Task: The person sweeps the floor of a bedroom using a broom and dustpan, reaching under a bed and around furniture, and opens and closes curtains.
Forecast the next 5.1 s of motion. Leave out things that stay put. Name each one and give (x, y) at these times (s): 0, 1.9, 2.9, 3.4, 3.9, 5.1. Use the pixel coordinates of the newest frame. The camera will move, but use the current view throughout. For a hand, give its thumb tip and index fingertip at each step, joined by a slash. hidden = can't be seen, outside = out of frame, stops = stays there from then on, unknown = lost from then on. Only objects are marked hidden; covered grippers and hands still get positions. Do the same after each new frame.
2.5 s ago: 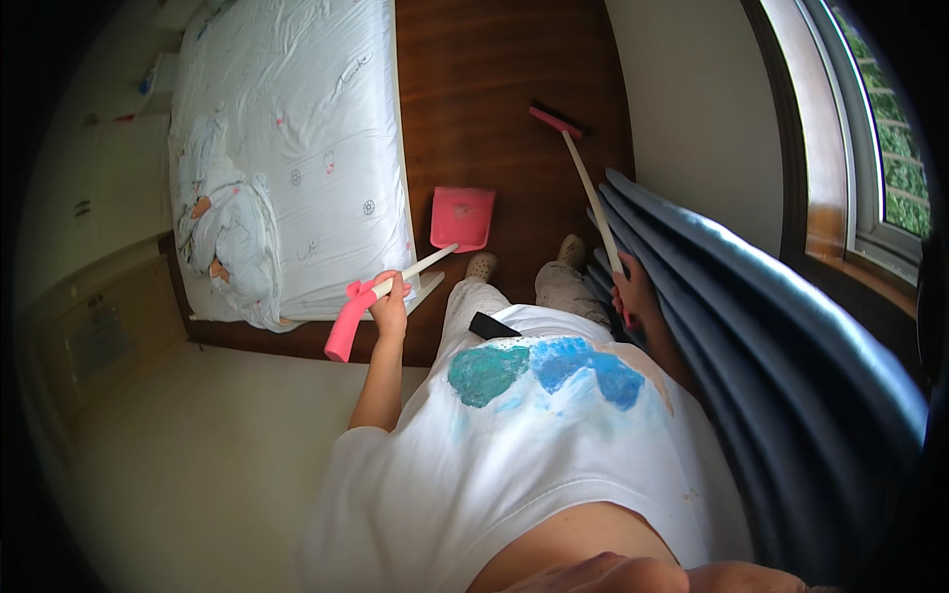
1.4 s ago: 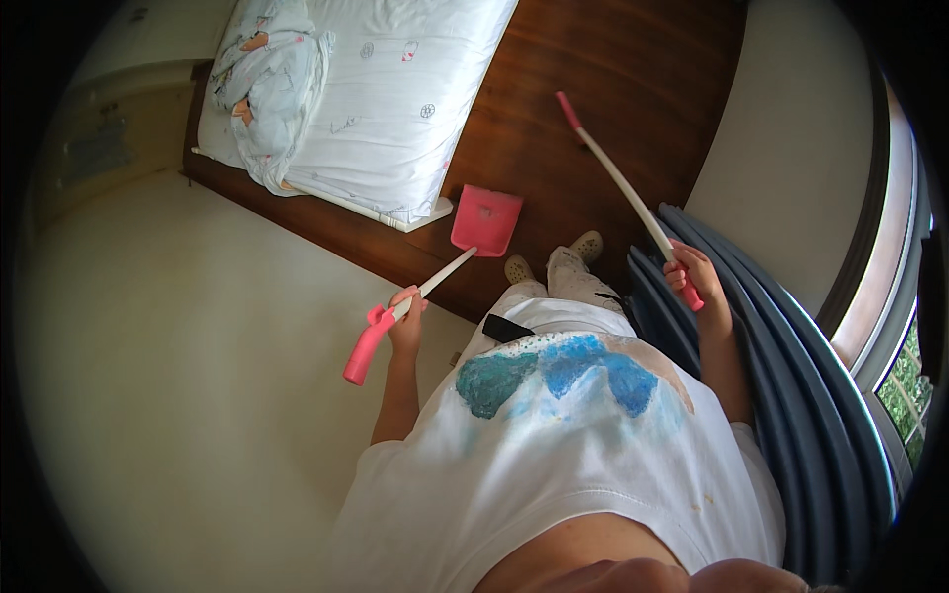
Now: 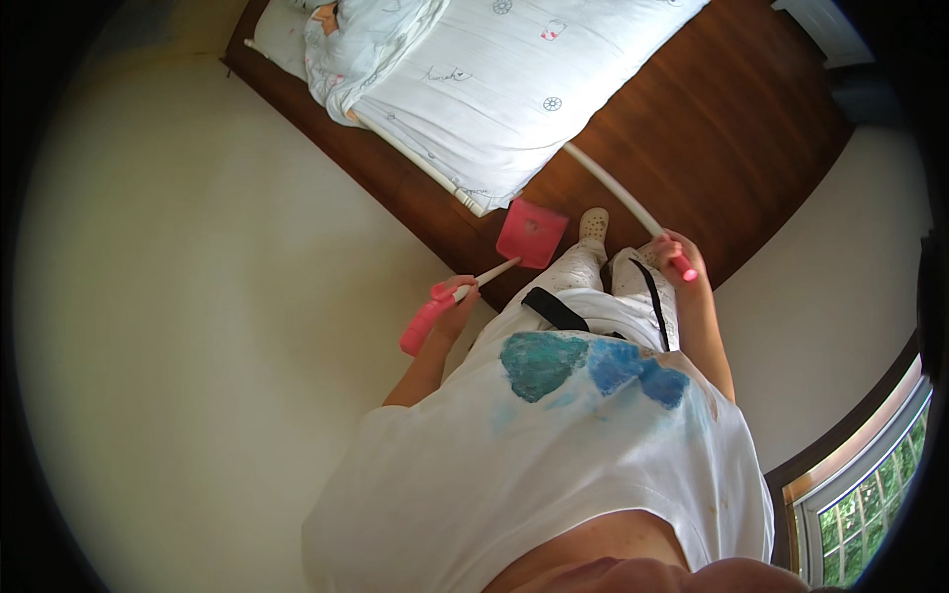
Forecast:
pink broom with white handle: (614, 188) (694, 62) (740, 4) (803, 16) hidden hidden
pink long-handled dustpan: (523, 251) (611, 109) (630, 83) hidden hidden hidden
left hand: (475, 287)/(474, 283) (538, 133)/(535, 133) (594, 99)/(583, 101) (650, 38)/(644, 35) outside outside
right hand: (669, 232)/(671, 239) (743, 96)/(749, 101) (790, 47)/(793, 50) (838, 68)/(843, 72) unknown

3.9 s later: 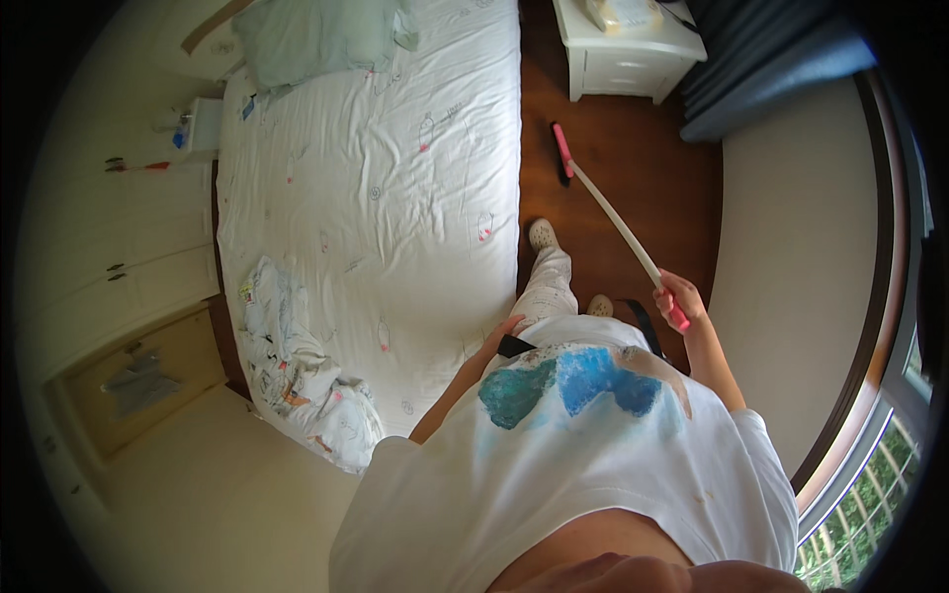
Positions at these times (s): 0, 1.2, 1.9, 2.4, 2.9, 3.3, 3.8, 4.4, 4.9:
pink broom with white handle: (615, 219) (568, 97) (553, 102) (636, 216) (608, 168) (677, 233) (668, 181) (713, 271) (705, 225)
left hand: (518, 332)/(524, 316) (518, 289)/(521, 293) (492, 299)/(502, 305) (491, 302)/(493, 313) (490, 271)/(489, 285) (499, 257)/(491, 267) (514, 228)/(506, 234) (551, 128)/(541, 132) (576, 36)/(572, 45)
right hand: (665, 275)/(657, 274) (622, 141)/(618, 134) (580, 134)/(578, 120) (712, 300)/(710, 279) (653, 251)/(654, 236) (697, 330)/(700, 317) (699, 246)/(695, 249) (714, 357)/(712, 345) (704, 298)/(698, 294)

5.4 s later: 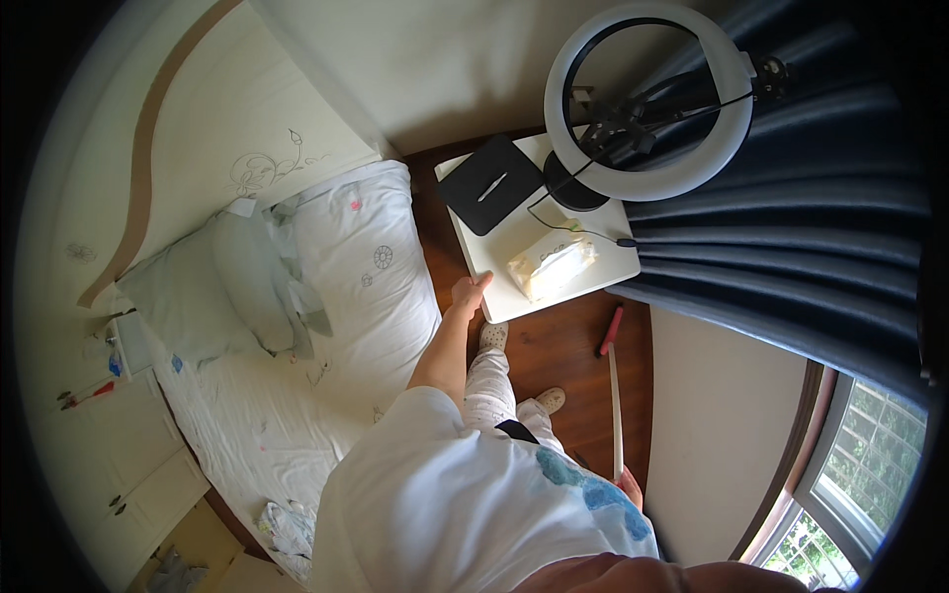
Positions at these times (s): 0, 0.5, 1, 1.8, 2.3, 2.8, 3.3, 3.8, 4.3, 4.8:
pink broom with white handle: (617, 408) (623, 413) (624, 410) (629, 363) (638, 352) (633, 351) (623, 351) stops
white nightstand: (537, 230) (502, 268) (503, 271) stops
black ring light cable with inline remote: (624, 242) (624, 242) (624, 242) (624, 242) (584, 277) (515, 300) (460, 310) (689, 345) (730, 210) (669, 43)
left hand: (489, 274)/(484, 283) (442, 302)/(440, 311) (430, 309)/(424, 316) (583, 302)/(586, 279) (584, 284)/(569, 264) (518, 307)/(502, 319) (449, 329)/(433, 331) (675, 404)/(670, 390) (897, 212)/(869, 204) (518, 25)/(563, 36)
right hand: (623, 473)/(619, 463) (636, 466)/(631, 467) (622, 467)/(620, 458) (642, 433)/(640, 418) (662, 423)/(655, 414) (663, 422)/(657, 413) (652, 425)/(650, 415) (641, 432)/(638, 422) stops

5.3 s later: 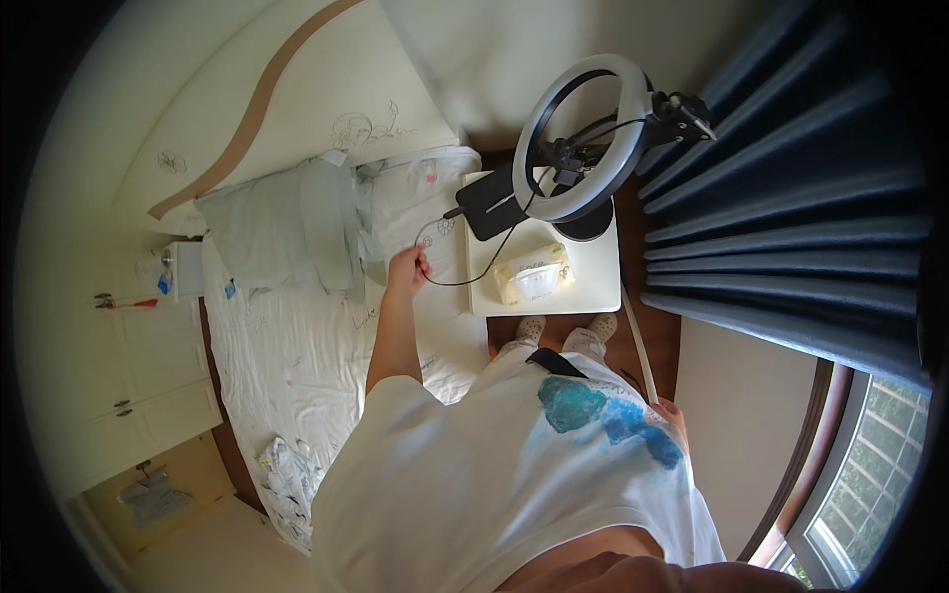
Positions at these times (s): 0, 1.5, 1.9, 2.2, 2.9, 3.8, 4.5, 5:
pink broom with white handle: (638, 338) (665, 278) (657, 227) (649, 211) (674, 231) (633, 383) (598, 469) (564, 440)
black ring light cable with inline remote: (454, 213) (507, 252) stops
left hand: (419, 247)/(423, 248) (519, 336)/(516, 337) (528, 355)/(522, 356) (533, 373)/(527, 375) (517, 365)/(514, 365) (470, 356)/(467, 356) (489, 377)/(486, 374) (493, 387)/(493, 381)
right hand: (653, 404)/(651, 400) (680, 337)/(674, 335) (690, 287)/(683, 287) (687, 257)/(684, 262) (698, 283)/(697, 290) (621, 435)/(617, 433) (572, 514)/(574, 506) (540, 485)/(543, 478)

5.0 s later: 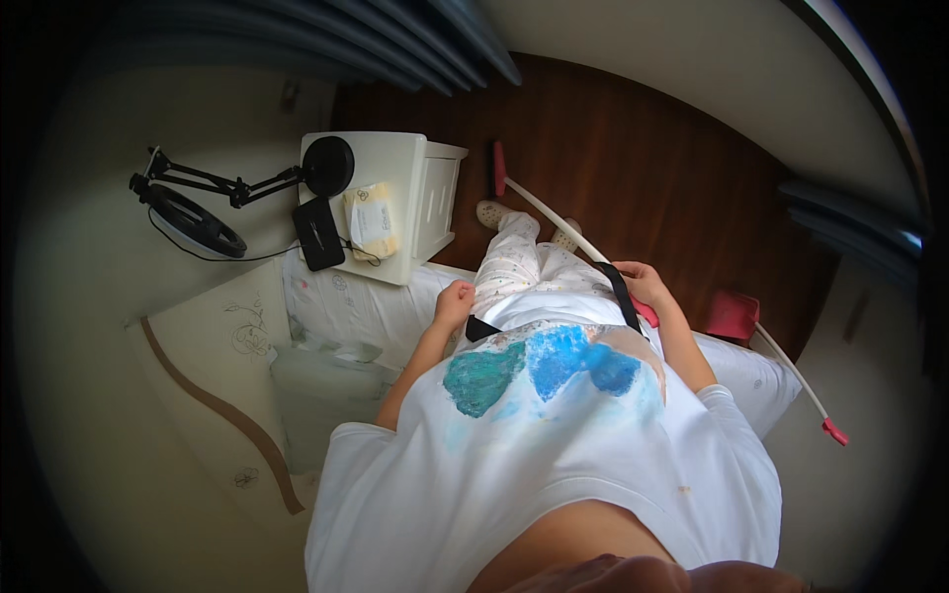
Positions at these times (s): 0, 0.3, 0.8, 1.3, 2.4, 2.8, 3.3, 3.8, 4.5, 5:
pink broom with white handle: (564, 227) (664, 241) (600, 197) (576, 158) (429, 74) (540, 101) (666, 187) (597, 220) (674, 215) (684, 188)
blue curtain: (341, 42) (341, 42) (341, 42) outside (161, 82) (205, 20) outside outside stops
left hand: (473, 291)/(471, 288) (475, 285)/(473, 283) (463, 218)/(464, 216) (358, 15)/outside (223, 84)/(221, 89) (283, 54)/(287, 47) (392, 41)/(392, 27) (454, 169)/(456, 159) (585, 157)/(584, 150) (596, 117)/(592, 111)
right hand: (615, 275)/(611, 266) (699, 302)/(697, 291) (633, 273)/(635, 256) (609, 226)/(614, 216) (480, 110)/(481, 101) (599, 148)/(600, 147) (683, 256)/(683, 251) (626, 299)/(628, 289) (673, 291)/(674, 282) (688, 250)/(681, 247)

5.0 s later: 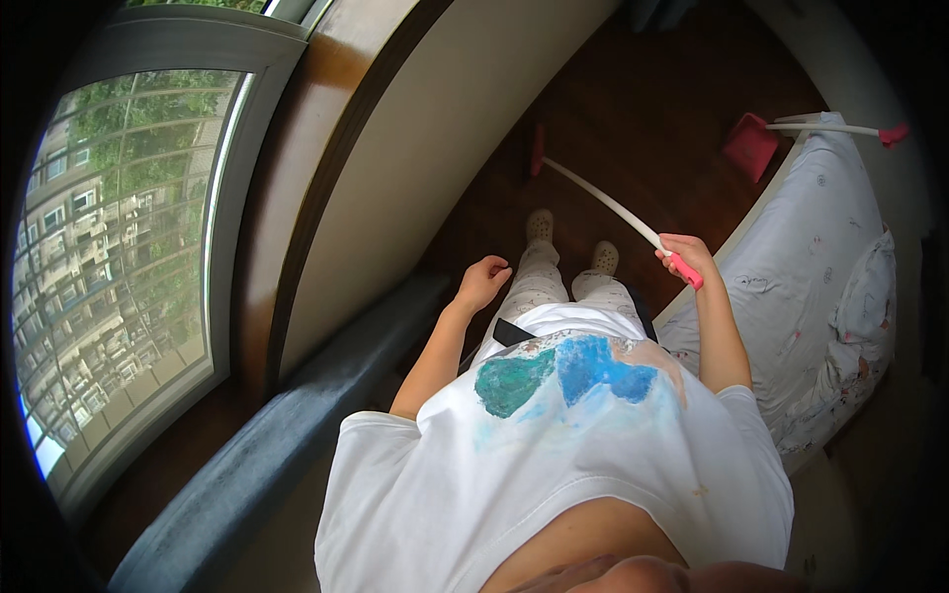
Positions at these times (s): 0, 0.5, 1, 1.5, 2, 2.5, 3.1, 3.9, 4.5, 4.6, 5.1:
pink broom with white handle: (608, 203) (640, 240) (636, 235) (651, 276) (698, 240) (713, 243) (711, 269) (754, 225) (800, 205) stops
pink long-handled dustpan: (756, 141) (756, 141) (756, 141) (756, 141) (756, 141) (756, 141) (756, 141) (756, 141) (756, 141) (756, 141) (754, 121)
left hand: (509, 272)/(504, 265) (490, 240)/(488, 236) (488, 237)/(484, 233) (513, 236)/(510, 231) (536, 225)/(530, 220) (569, 209)/(561, 202) (582, 117)/(578, 113) (641, 80)/(635, 83) (845, 114)/(847, 100) (855, 127)/(858, 114) (838, 108)/(838, 105)
right hand: (664, 239)/(660, 238) (663, 355)/(671, 334) (642, 315)/(650, 298) (656, 359)/(663, 342) (686, 333)/(693, 319) (701, 295)/(701, 287) (677, 288)/(678, 289) (729, 229)/(725, 230) (786, 193)/(786, 194) (787, 197)/(785, 199) (795, 195)/(795, 200)

